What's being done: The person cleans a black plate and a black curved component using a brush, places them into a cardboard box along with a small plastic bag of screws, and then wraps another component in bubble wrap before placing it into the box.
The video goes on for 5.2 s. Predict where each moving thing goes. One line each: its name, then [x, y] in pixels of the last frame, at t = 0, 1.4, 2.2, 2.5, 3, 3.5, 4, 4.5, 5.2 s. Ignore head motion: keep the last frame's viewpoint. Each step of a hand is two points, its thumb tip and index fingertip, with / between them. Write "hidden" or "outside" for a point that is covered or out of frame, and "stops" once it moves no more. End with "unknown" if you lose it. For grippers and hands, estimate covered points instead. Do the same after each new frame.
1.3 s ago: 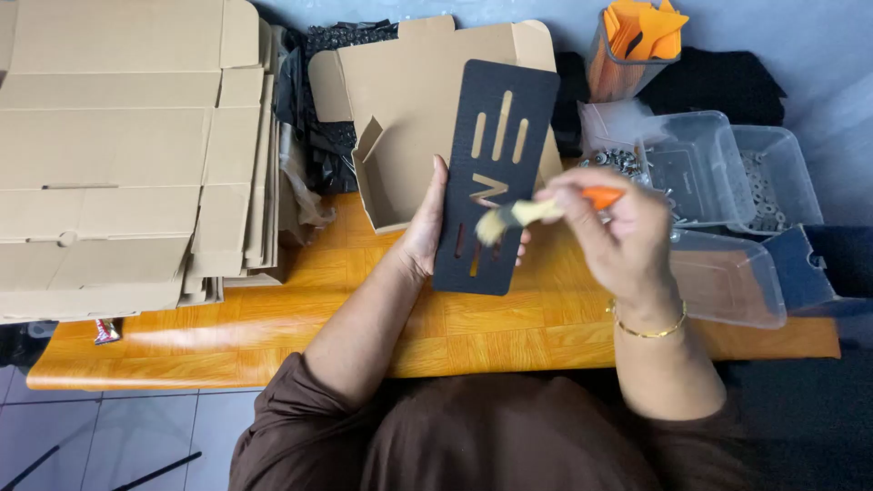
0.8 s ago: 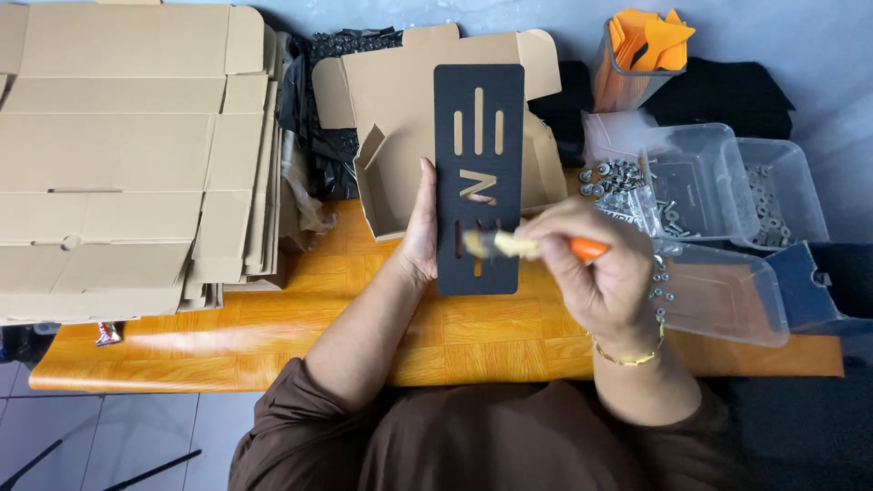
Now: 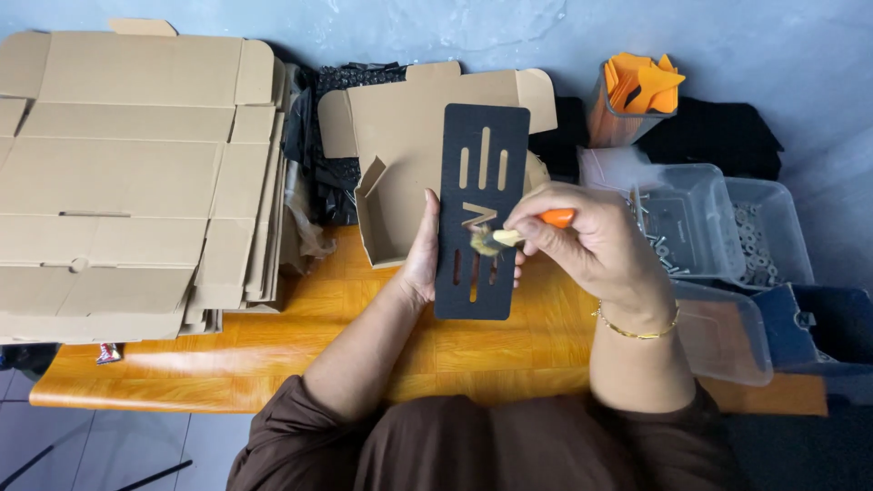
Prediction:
black slotted plate with N cutout: [480, 211] [477, 215] [482, 215] [442, 196] [417, 187] [415, 186] [422, 187] [396, 180] [381, 177]
paintbrush with orange-tipped handle: [521, 230] [493, 242] [498, 216] [509, 235] [519, 282] [481, 261] [494, 234] [531, 282] [518, 339]
left hand: [428, 180]/[520, 221] [429, 206]/[493, 235] [437, 193]/[509, 233] [393, 181]/[476, 201] [357, 186]/[460, 193] [359, 190]/[452, 174] [365, 189]/[456, 189] [338, 186]/[431, 172] [328, 198]/[407, 162]
right hand: [520, 223]/[508, 232] [494, 250]/[475, 248] [491, 235]/[481, 222] [510, 257]/[496, 245] [519, 301]/[503, 284] [488, 278]/[472, 268] [496, 246]/[486, 238] [510, 264]/[519, 273] [479, 330]/[487, 310]

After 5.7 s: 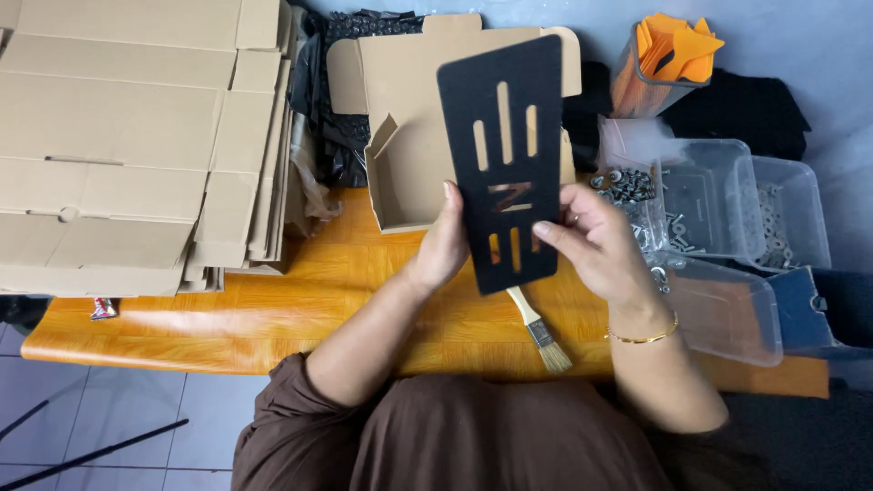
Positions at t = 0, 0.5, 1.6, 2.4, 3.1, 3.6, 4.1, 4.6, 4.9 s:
black slotted plate with N cutout: [507, 175] [477, 225] [468, 166] [468, 187] [460, 205] [463, 205] stops
paintbrush with orange-tipped handle: [529, 315] [529, 315] [529, 315] [529, 315] [529, 315] [529, 315] [529, 315] [525, 310] [555, 317]
open cardboard box: [443, 125] [443, 125] [443, 125] [443, 125] [471, 141] stops
left hand: [447, 184]/[522, 179] [293, 137]/[308, 112] [403, 152]/[407, 129] [437, 241]/[432, 177] [411, 234]/[423, 204] [466, 234]/[416, 152] [455, 221]/[430, 168] [485, 263]/[465, 190] [475, 260]/[466, 198]
right hand: [533, 228]/[534, 207] [548, 228]/[546, 217] [501, 145]/[486, 132] [481, 196]/[491, 171] [494, 249]/[487, 244] [491, 253]/[498, 241] [490, 254]/[497, 238] [523, 332]/[526, 307] [557, 336]/[551, 309]

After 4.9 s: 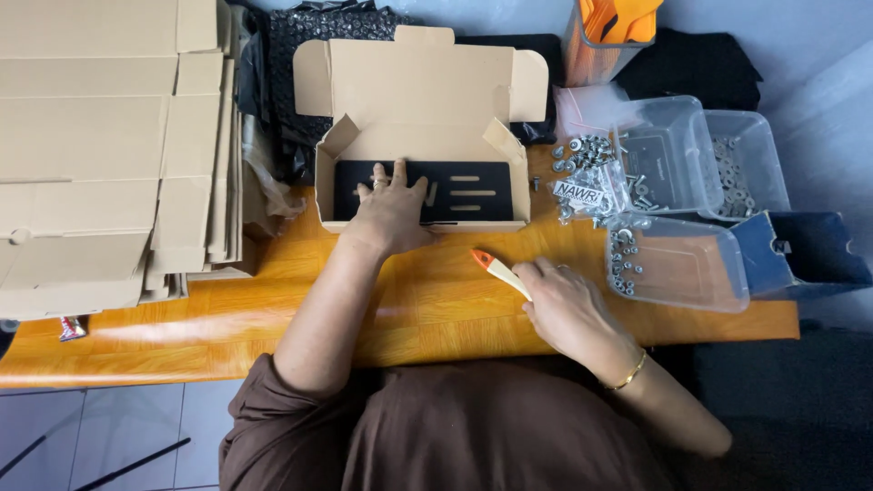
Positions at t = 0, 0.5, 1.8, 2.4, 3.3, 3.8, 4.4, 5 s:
plain black rounded sheet: hidden hidden hidden hidden hidden hidden [684, 72] [771, 20]
left hand: [440, 242]/[426, 182] [471, 200]/[457, 131] [440, 141]/[441, 135] [442, 144]/[442, 138] [447, 150]/[448, 143] stops
right hand: [530, 309]/[522, 283] [527, 303]/[522, 274] [679, 107]/[708, 73] [627, 79]/[651, 52] [655, 101]/[664, 54] [657, 97]/[663, 65] [670, 80]/[670, 76] [783, 12]/[800, 25]

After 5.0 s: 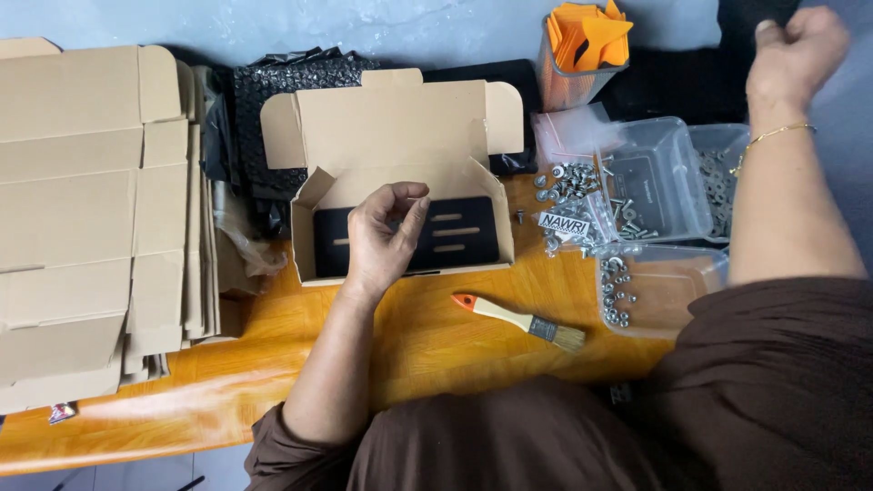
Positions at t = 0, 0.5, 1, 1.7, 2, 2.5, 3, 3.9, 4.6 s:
paintbrush with orange-tipped handle: [518, 321] [518, 321] [512, 323] [619, 303] [634, 312] [585, 292] [533, 275] [463, 320] [448, 313]
plain black rounded sheet: [753, 27] [735, 97] [398, 336] [401, 320] [418, 341] [452, 318] [442, 308] [426, 322] [421, 313]
left hand: [423, 202]/[423, 193] [385, 199]/[447, 199] [347, 353]/[364, 313] [363, 340]/[378, 299] [456, 379]/[438, 318] [479, 360]/[466, 313] [426, 348]/[416, 304] [408, 361]/[398, 317] [408, 363]/[392, 314]
right hand: [765, 18]/[784, 32] [742, 73]/[752, 79] [502, 343]/[510, 309] [605, 317]/[614, 311] [614, 323]/[593, 307] [551, 292]/[542, 270] [522, 275]/[524, 278] [439, 321]/[435, 321] [441, 314]/[441, 314]

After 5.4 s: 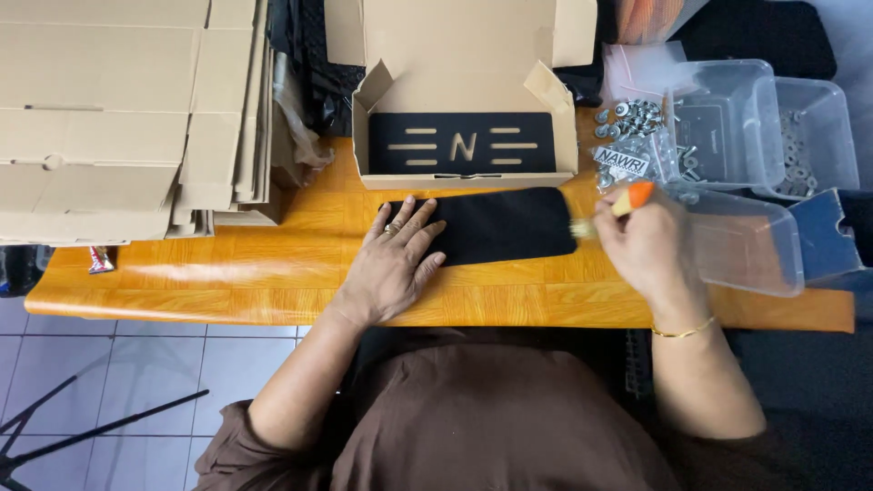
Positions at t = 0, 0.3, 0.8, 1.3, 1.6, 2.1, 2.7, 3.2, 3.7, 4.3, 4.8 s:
paintbrush with orange-tipped handle: [610, 211] [476, 215] [541, 207] [438, 246] [603, 205] [521, 243] [497, 228] [496, 241] [625, 196] [771, 274] [501, 246]
plain black rounded sheet: [480, 226] [463, 227] [474, 226] [482, 228] [480, 225] [475, 225] [474, 233] [473, 232] [478, 229] [500, 225] [476, 223]
left hand: [446, 258]/[444, 223] [410, 239]/[395, 202] [416, 242]/[387, 198] [401, 244]/[389, 193] [404, 249]/[411, 204] [406, 250]/[415, 218] [406, 255]/[413, 226] [407, 257]/[414, 228] [416, 246]/[412, 227] [445, 249]/[459, 245] [434, 260]/[425, 214]
right hand: [597, 208]/[603, 207] [449, 212]/[452, 206] [531, 202]/[542, 203] [423, 241]/[427, 245] [589, 204]/[595, 203] [508, 238]/[514, 238] [492, 226]/[493, 229] [476, 234]/[476, 234] [606, 186]/[615, 191] [753, 235]/[768, 235] [488, 240]/[493, 239]

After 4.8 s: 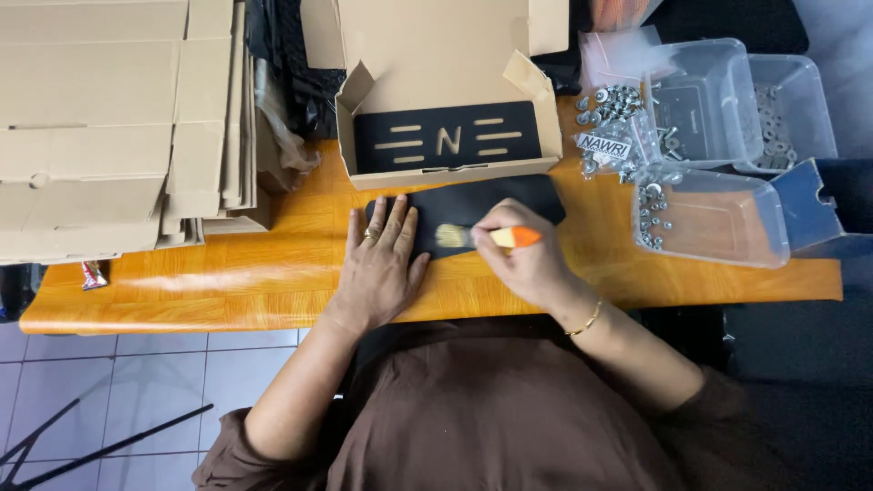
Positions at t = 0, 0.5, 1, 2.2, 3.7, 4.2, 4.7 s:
paintbrush with orange-tipped handle: [488, 237] [490, 230] [609, 176] [500, 205] [500, 196] [471, 255] [545, 233]
left hand: [425, 256]/[413, 212] [425, 258]/[418, 212] [425, 263]/[423, 215] [425, 267]/[397, 200] [412, 259]/[410, 218] [427, 269]/[418, 225] [416, 267]/[419, 226]
right hand: [475, 232]/[480, 230] [473, 222]/[472, 220] [591, 171]/[603, 171] [500, 207]/[504, 209] [492, 193]/[497, 192] [462, 252]/[464, 254] [531, 226]/[527, 224]

